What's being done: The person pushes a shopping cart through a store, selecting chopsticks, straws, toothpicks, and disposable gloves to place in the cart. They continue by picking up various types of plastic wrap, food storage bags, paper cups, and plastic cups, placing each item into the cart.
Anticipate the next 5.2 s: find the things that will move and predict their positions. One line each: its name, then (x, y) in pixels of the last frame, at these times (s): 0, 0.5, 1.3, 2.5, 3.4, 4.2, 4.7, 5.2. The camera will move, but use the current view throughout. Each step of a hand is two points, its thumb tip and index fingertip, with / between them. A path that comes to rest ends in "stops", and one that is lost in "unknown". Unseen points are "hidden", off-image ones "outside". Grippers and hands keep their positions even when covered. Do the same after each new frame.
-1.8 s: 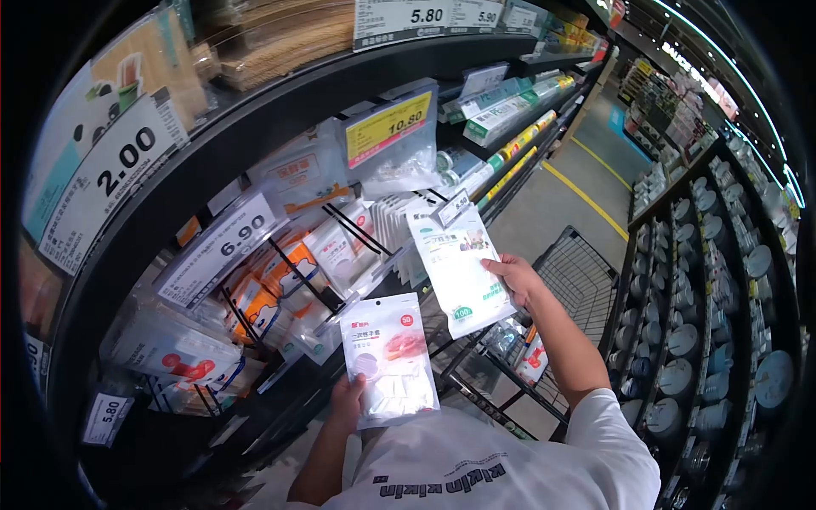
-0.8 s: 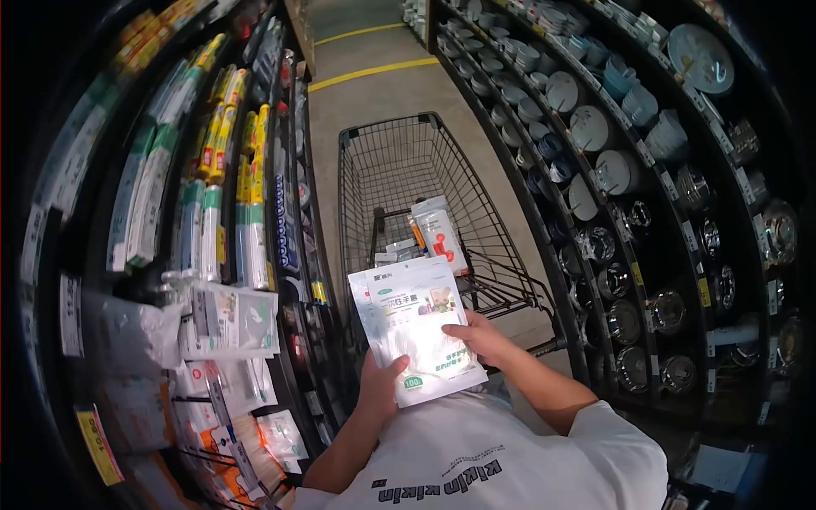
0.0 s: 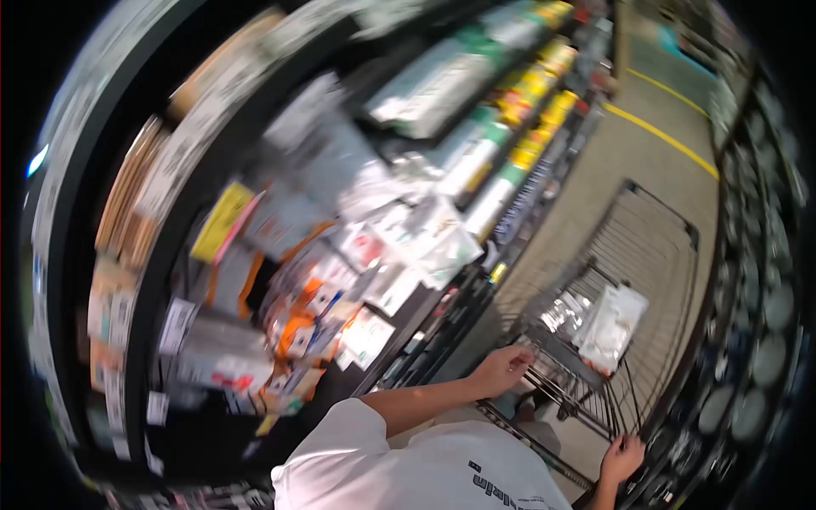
black wire shopping cart: (615, 312) (611, 311) (621, 302) (621, 302) (621, 302) (621, 302) (613, 304) (599, 319)
orange and white food cover pack: (283, 219) (283, 219) (304, 233) (357, 278) (474, 324) (555, 313) (584, 308) (584, 308)
white translucent food cover bag: (334, 166) (334, 166) (365, 186) (499, 240) (554, 331) (610, 335) (627, 330) (627, 330)
left hand: (527, 367)/(529, 358) (275, 269)/(271, 263) (268, 231)/(249, 228) (266, 339)/(267, 301) (478, 358)/(485, 330) (619, 332)/(609, 329) (520, 342)/(524, 340) (225, 303)/(228, 296)
right hand: (622, 438)/(624, 441) (620, 398)/(622, 400) (345, 177)/(369, 155) (486, 283)/(483, 263) (585, 379)/(573, 364) (647, 346)/(655, 345) (590, 416)/(602, 407) (568, 448)/(574, 435)

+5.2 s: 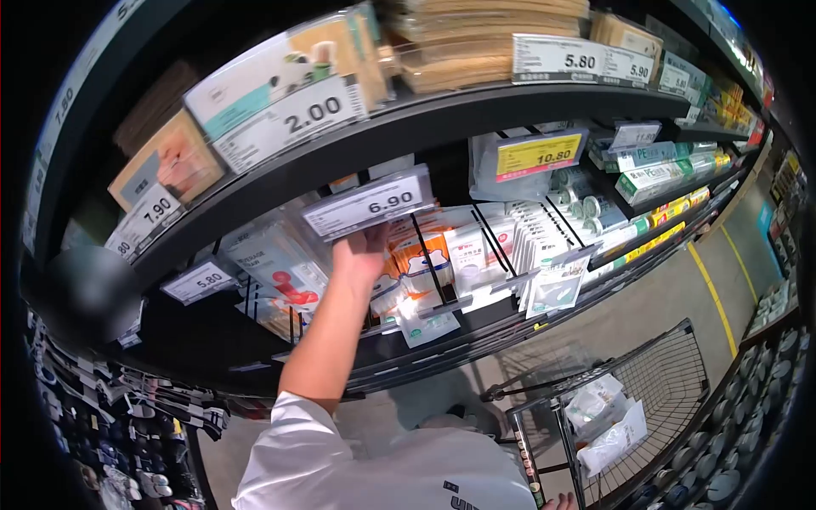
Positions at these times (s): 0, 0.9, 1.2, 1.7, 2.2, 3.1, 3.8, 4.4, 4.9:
black wire shopping cart: (618, 414) (617, 411) (630, 412) (633, 418) (643, 413) (642, 410) (658, 396) (681, 374) (684, 357)
orange and white food cover pack: (351, 204) (369, 202) (395, 208) (374, 266) (588, 395) (646, 357) stops
left hand: (358, 206)/(362, 201) (347, 192)/(364, 190) (353, 234)/(369, 222) (369, 333)/(400, 316) (553, 413)/(556, 412) (591, 423)/(592, 419) (621, 397)/(619, 394) (652, 372)/(651, 369) (605, 277)/(596, 268)
right hand: (562, 503)/(565, 496) (554, 502)/(563, 498) (551, 504)/(560, 503) (560, 500)/(569, 500) (579, 495)/(586, 495) (603, 499)/(612, 495) (632, 477)/(637, 474) (663, 450)/(665, 448) (676, 430)/(678, 430)

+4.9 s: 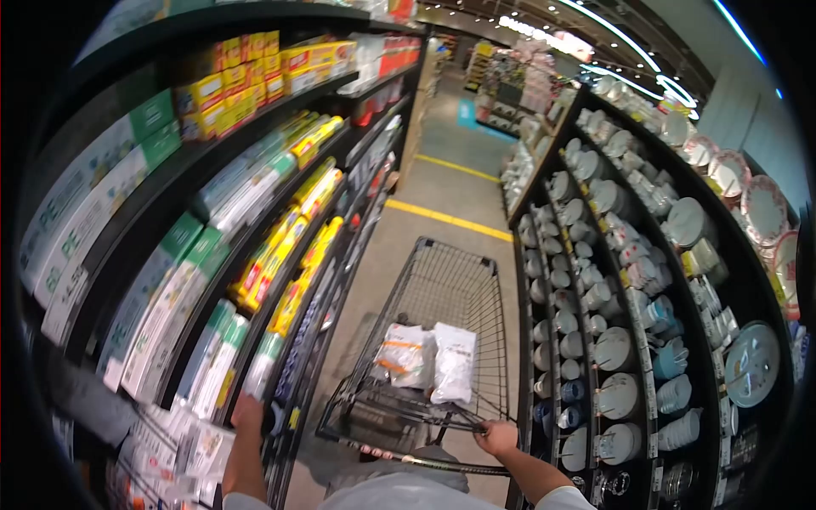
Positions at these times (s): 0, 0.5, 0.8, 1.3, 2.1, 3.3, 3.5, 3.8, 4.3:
small green and white plastic bag roll: (263, 367) (261, 374) (256, 371) (354, 366) (425, 357) stops
small green and white plastic bag roll: (219, 367) (219, 367) (219, 367) (219, 367) (219, 367) (224, 354) (207, 346) (265, 338) (409, 366)
left hand: (254, 397)/(246, 392) (243, 385)/(235, 390) (238, 391)/(227, 393) (361, 392)/(344, 375) (439, 390)/(427, 384) (204, 366)/(189, 356) (189, 354)/(174, 348) (256, 376)/(236, 353) (419, 372)/(402, 371)

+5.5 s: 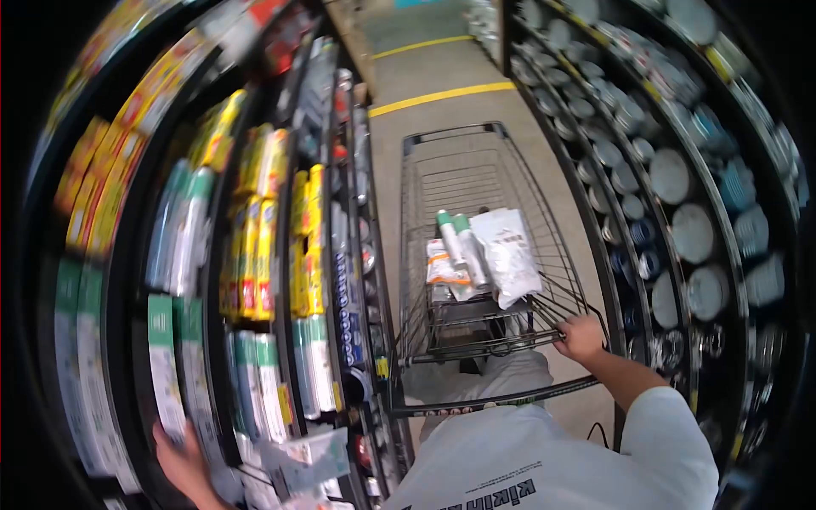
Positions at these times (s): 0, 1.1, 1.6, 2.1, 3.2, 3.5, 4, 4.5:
black wire shopping cart: (474, 249) (475, 238) (460, 223) (465, 201) (456, 172) (455, 169) (465, 167) (438, 158)
green and white plastic wrap box: (166, 376) (442, 180) stops
large green and white plastic bag roll: (191, 229) (191, 229) (195, 228) (318, 220) (432, 185) stops
left hand: (187, 426)/(157, 421) (429, 277)/(429, 276) (171, 256)/(145, 256) (306, 253)/(300, 252) (420, 289)/(415, 286) (421, 280)/(419, 285) (421, 279)/(421, 281) (377, 251)/(369, 243)
right hand: (558, 342)/(561, 331) (557, 335)/(560, 322) (548, 303)/(550, 293) (541, 281)/(546, 274) (535, 247)/(538, 239) (536, 238)/(538, 231) (537, 239)/(539, 230) (526, 216)/(527, 208)

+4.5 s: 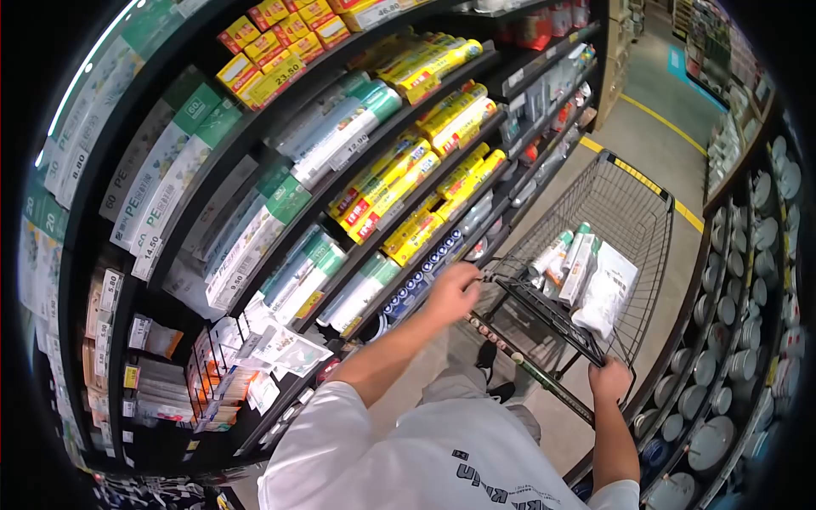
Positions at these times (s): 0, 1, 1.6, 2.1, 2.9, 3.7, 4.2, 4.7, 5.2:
black wire shopping cart: (587, 261) (604, 231) (599, 216) (591, 210) (599, 209) (606, 210) (604, 206) (599, 193) (616, 184)
slim yellow plastic wrap roll: (414, 233) (552, 230) (574, 210) stops
yellow plastic wrap roll: (440, 69) (440, 69) (440, 69) (447, 63) (442, 70) (538, 146) (578, 215) (611, 199) (611, 199)
left hand: (473, 285)/(474, 273) (537, 223)/(544, 235) (554, 245)/(553, 238) (436, 69)/(428, 60) (421, 73)/(405, 76) (508, 128)/(523, 140) (570, 225)/(562, 225) (513, 239)/(512, 236) (534, 220)/(530, 221)
right hand: (597, 365)/(604, 361) (599, 331)/(606, 329) (601, 322)/(608, 317) (606, 315)/(614, 310) (606, 314)/(614, 311) (607, 310)/(614, 306) (608, 310)/(614, 306) (608, 306)/(615, 301) (621, 287)/(629, 285)

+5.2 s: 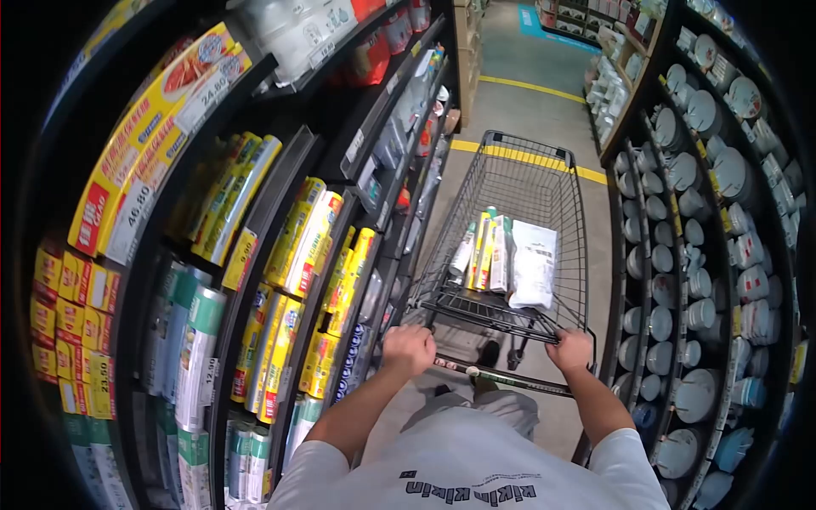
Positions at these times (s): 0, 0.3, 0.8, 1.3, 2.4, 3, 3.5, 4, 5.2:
black wire shopping cart: (513, 242) (525, 215) (538, 173) (527, 143) (516, 130) (518, 131) (534, 125) (525, 125) (538, 121)
clear bag of plastic cups: hidden hidden hidden (380, 156) (379, 184) (411, 120) (492, 151) (493, 158) (493, 158)
sleeve of stacked clear plastic cups: hidden hidden hidden hidden hidden (400, 128) (400, 128) (400, 127) (483, 87)
left hand: (430, 338)/(425, 340) (442, 298)/(439, 302) (460, 243)/(456, 247) (471, 198)/(467, 202) (379, 199)/(376, 192) (397, 101)/(397, 104) (494, 131)/(488, 142) (413, 135)/(397, 140) (489, 105)/(468, 82)
right hand: (549, 346)/(556, 339) (557, 310)/(564, 309) (568, 263)/(576, 259) (573, 227)/(577, 222) (563, 195)/(567, 189) (563, 190)/(565, 184) (566, 189)/(567, 184) (569, 187)/(569, 182) (569, 183)/(572, 180)

